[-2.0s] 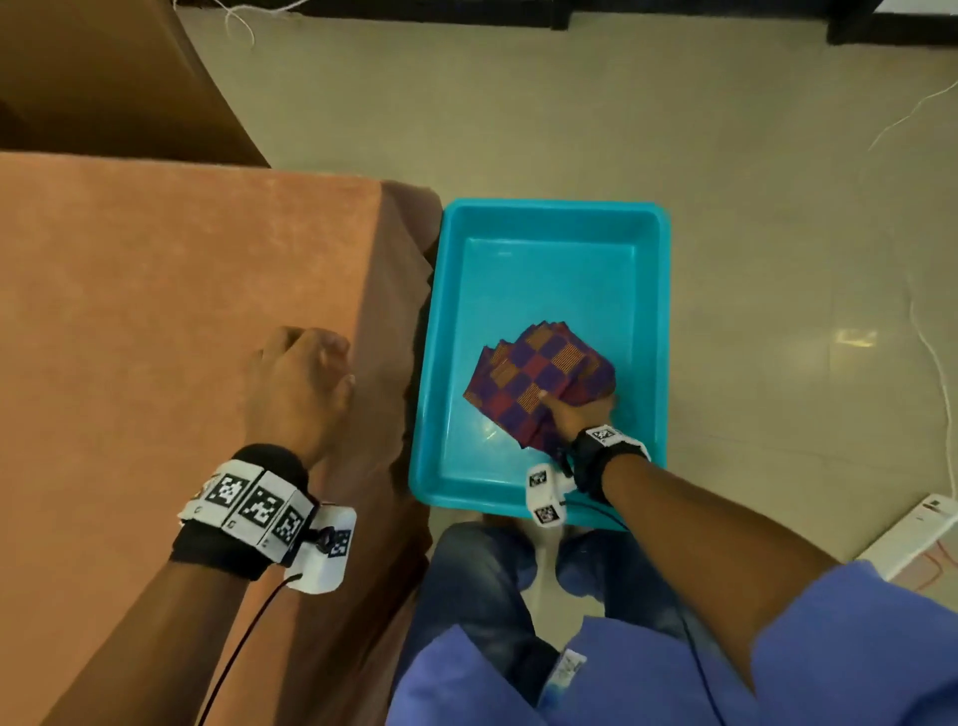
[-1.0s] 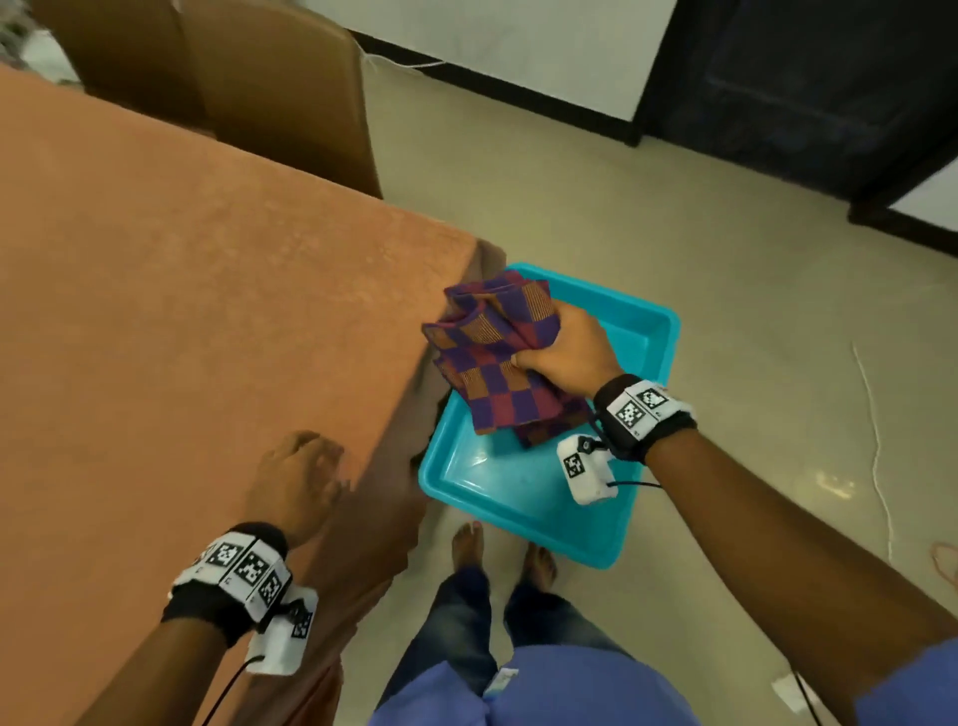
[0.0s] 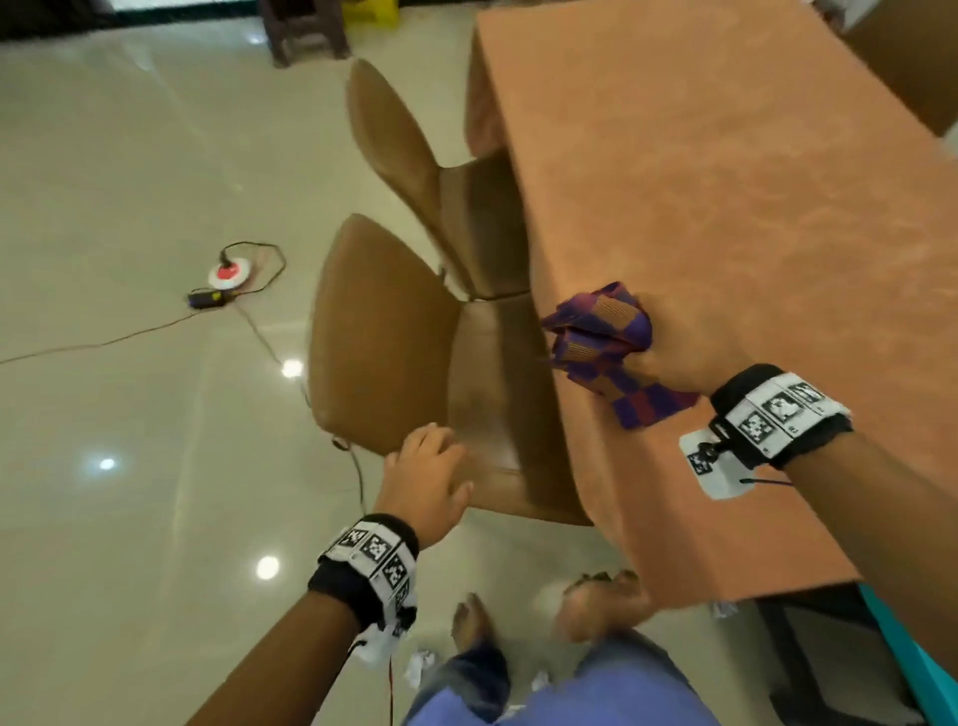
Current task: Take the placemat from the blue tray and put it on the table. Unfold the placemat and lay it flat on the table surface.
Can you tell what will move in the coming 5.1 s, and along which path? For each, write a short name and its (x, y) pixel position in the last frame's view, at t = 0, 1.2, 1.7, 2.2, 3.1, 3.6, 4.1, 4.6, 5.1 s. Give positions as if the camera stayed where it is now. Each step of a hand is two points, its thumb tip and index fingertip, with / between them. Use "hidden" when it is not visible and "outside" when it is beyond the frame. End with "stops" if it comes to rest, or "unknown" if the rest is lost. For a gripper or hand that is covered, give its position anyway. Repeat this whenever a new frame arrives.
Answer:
purple checkered placemat: (611, 352) (472, 203) (442, 157) (515, 143) (787, 169) (786, 142) (618, 4) outside outside
left hand: (471, 483)/(468, 454) (374, 261)/(368, 264) (363, 154)/(388, 147) (395, 148)/(411, 152) (607, 157)/(644, 151) (610, 153)/(646, 147) (596, 5)/outside outside outside
right hand: (627, 365)/(619, 327) (468, 211)/(493, 195) (432, 163)/(466, 151) (511, 147)/(547, 131) (742, 177)/(762, 191) (815, 133)/(816, 142) outside outside outside

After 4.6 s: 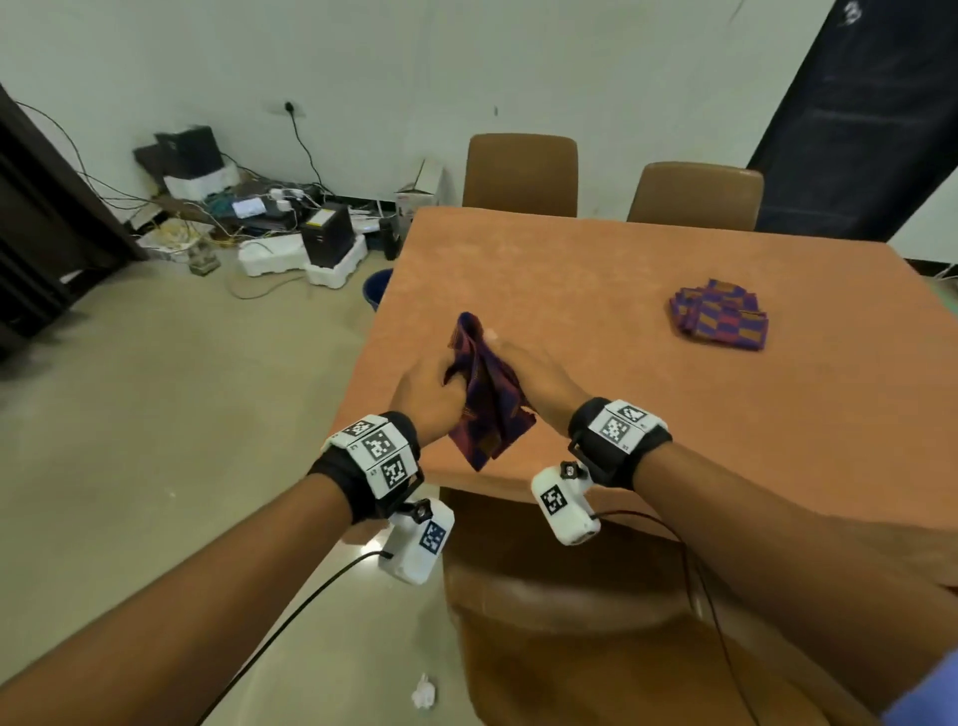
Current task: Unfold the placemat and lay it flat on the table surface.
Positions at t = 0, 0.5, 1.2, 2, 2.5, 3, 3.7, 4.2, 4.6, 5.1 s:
purple checkered placemat: (485, 395) (502, 385) (467, 340) (439, 359) (441, 364) (442, 361) (554, 362) (549, 372) (528, 383) (503, 391)
left hand: (462, 376)/(479, 379) (469, 381)/(468, 370) (442, 265)/(446, 270) (378, 409)/(384, 409) (400, 410)/(391, 413) (402, 391)/(394, 395) (519, 396)/(514, 388) (435, 378)/(441, 372) (415, 434)/(431, 423) (465, 341)/(484, 314)
right hand: (487, 341)/(474, 368) (508, 348)/(504, 357) (522, 300)/(515, 304) (477, 421)/(464, 404) (465, 374)/(480, 363) (496, 351)/(479, 342) (541, 433)/(547, 383) (546, 432)/(544, 415) (551, 441)/(539, 425) (527, 360)/(537, 337)

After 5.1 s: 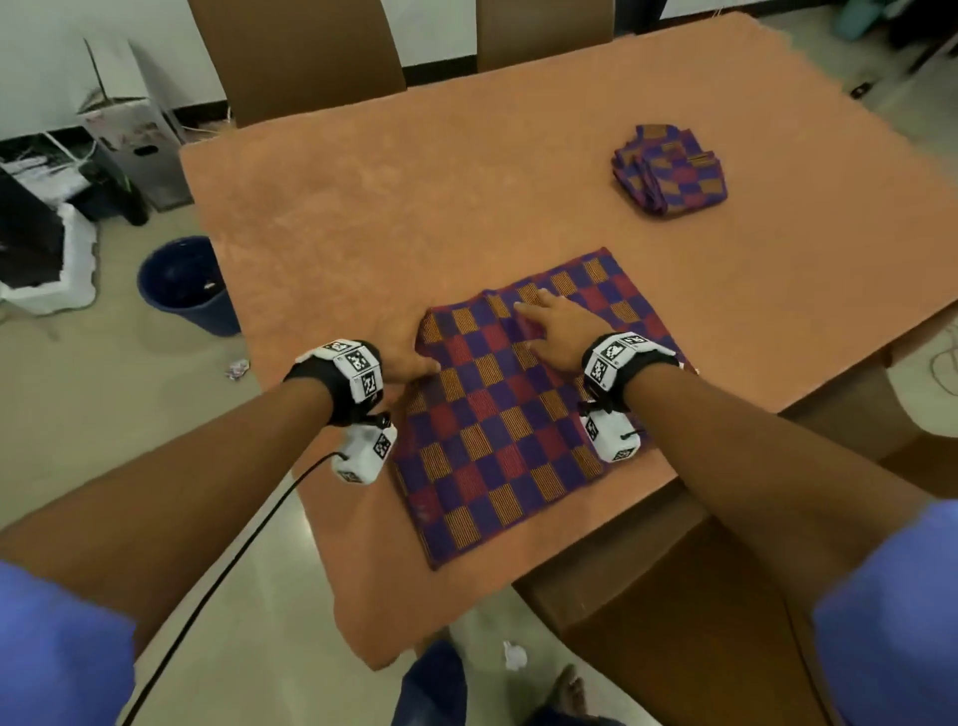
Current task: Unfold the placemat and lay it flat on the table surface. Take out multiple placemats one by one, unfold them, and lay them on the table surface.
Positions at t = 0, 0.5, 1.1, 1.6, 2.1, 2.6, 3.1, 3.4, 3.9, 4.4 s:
purple checkered placemat: (672, 172) (672, 172) (672, 172) (677, 174) (678, 172) (680, 167) (664, 133) (572, 162) (320, 241) (119, 305)
left hand: (442, 370)/(435, 309) (374, 352)/(361, 348) (526, 353)/(524, 302) (539, 370)/(542, 314) (540, 369)/(544, 313) (539, 371)/(544, 314) (543, 341)/(538, 296) (505, 249)/(469, 186) (200, 171)/(218, 183) outside
right hand: (528, 348)/(516, 305) (519, 351)/(517, 311) (593, 246)/(594, 236) (667, 208)/(676, 219) (649, 205)/(669, 218) (680, 194)/(684, 203) (746, 54)/(739, 54) (598, 63)/(586, 70) (228, 90)/(228, 92) (66, 216)/(80, 199)

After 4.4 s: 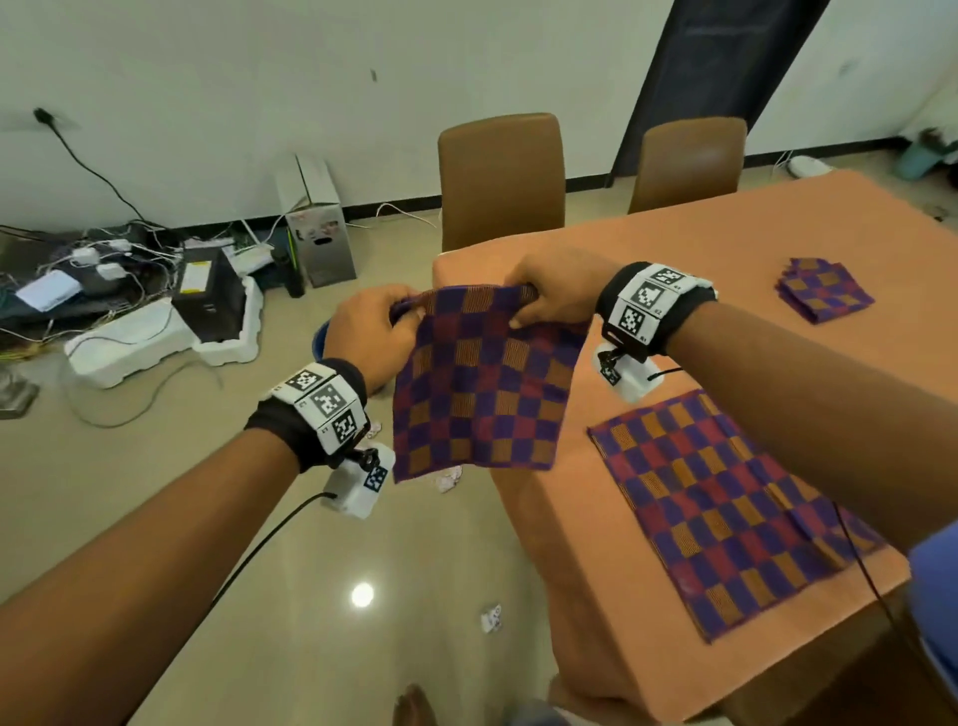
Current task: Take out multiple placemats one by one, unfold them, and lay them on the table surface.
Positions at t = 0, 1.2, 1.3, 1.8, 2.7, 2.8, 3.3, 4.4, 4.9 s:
purple checkered placemat: (482, 380) (673, 239) (671, 257) (677, 258) (650, 231) (626, 240) (574, 264) (553, 285) (584, 275)
left hand: (417, 306)/(428, 310) (662, 284)/(676, 269) (647, 308)/(665, 297) (611, 268)/(621, 262) (588, 226)/(597, 228) (547, 241)/(558, 243) (488, 271)/(496, 279) (588, 276)/(623, 273) (650, 223)/(656, 220)
right hand: (507, 321)/(505, 309) (748, 257)/(749, 259) (734, 288)/(741, 293) (651, 303)/(666, 289) (639, 295)/(623, 281) (604, 307)/(588, 294) (569, 301)/(572, 307) (627, 309)/(637, 303) (707, 269)/(707, 265)

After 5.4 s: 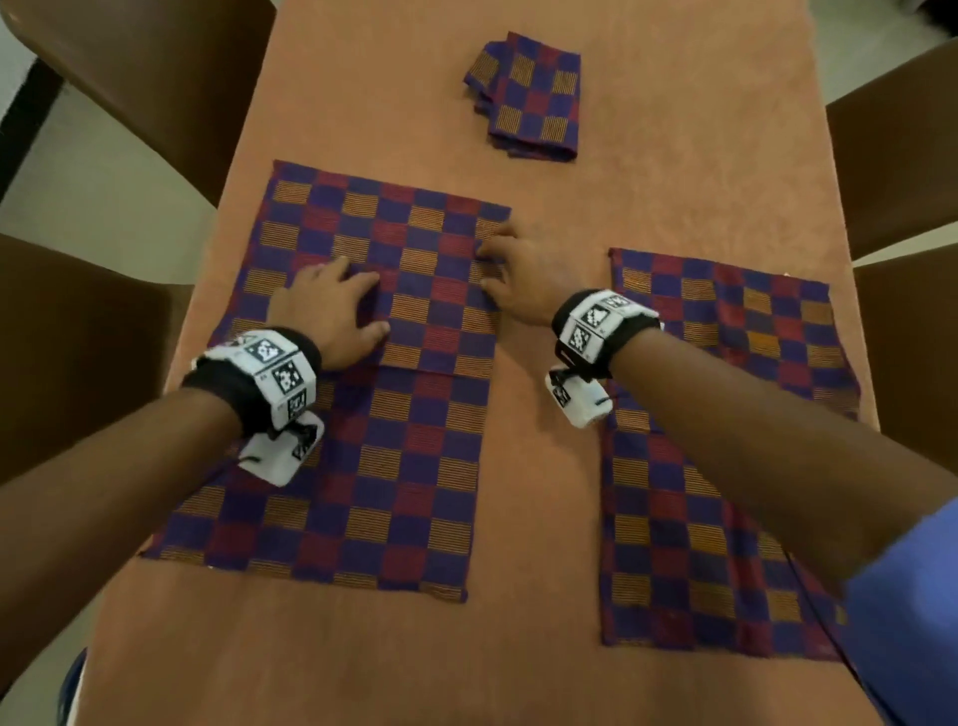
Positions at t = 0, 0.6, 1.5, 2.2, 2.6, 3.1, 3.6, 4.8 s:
left hand: (388, 324)/(373, 270) (239, 519)/(198, 464) (193, 562)/(147, 542) (789, 629)/(760, 587) outside outside outside outside
right hand: (483, 281)/(481, 261) (427, 600)/(412, 524) (452, 626)/(437, 596) (863, 650)/(839, 610) outside outside outside outside

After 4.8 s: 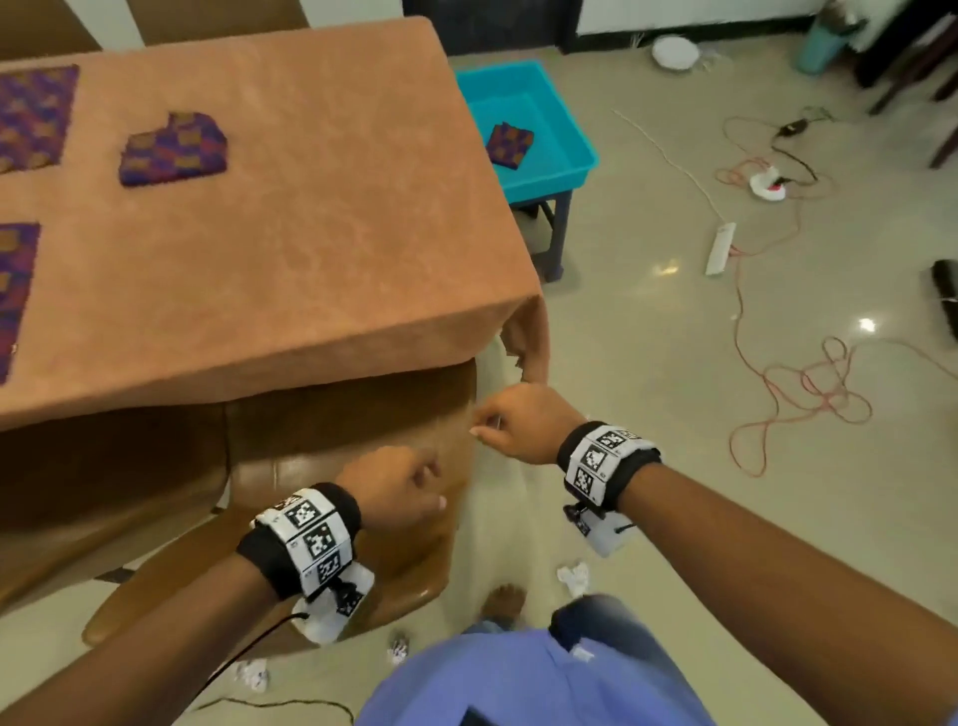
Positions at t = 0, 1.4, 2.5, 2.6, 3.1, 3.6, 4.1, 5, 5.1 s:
purple checkered placemat: (175, 150) (176, 152) (328, 164) (342, 201) (334, 216) (341, 228) (123, 186) (157, 282) (154, 283)
left hand: (445, 501)/(444, 475) (293, 254)/(261, 237) (323, 161)/(307, 161) (333, 186)/(316, 181) (329, 224)/(325, 229) (260, 204)/(257, 204) outside (237, 298)/(215, 305) (258, 292)/(230, 299)
right hand: (474, 428)/(477, 430) (216, 151)/(218, 149) (294, 74)/(301, 66) (324, 107)/(316, 103) (363, 240)/(335, 221) (343, 182)/(335, 193) outside (240, 254)/(204, 260) (237, 241)/(197, 247)

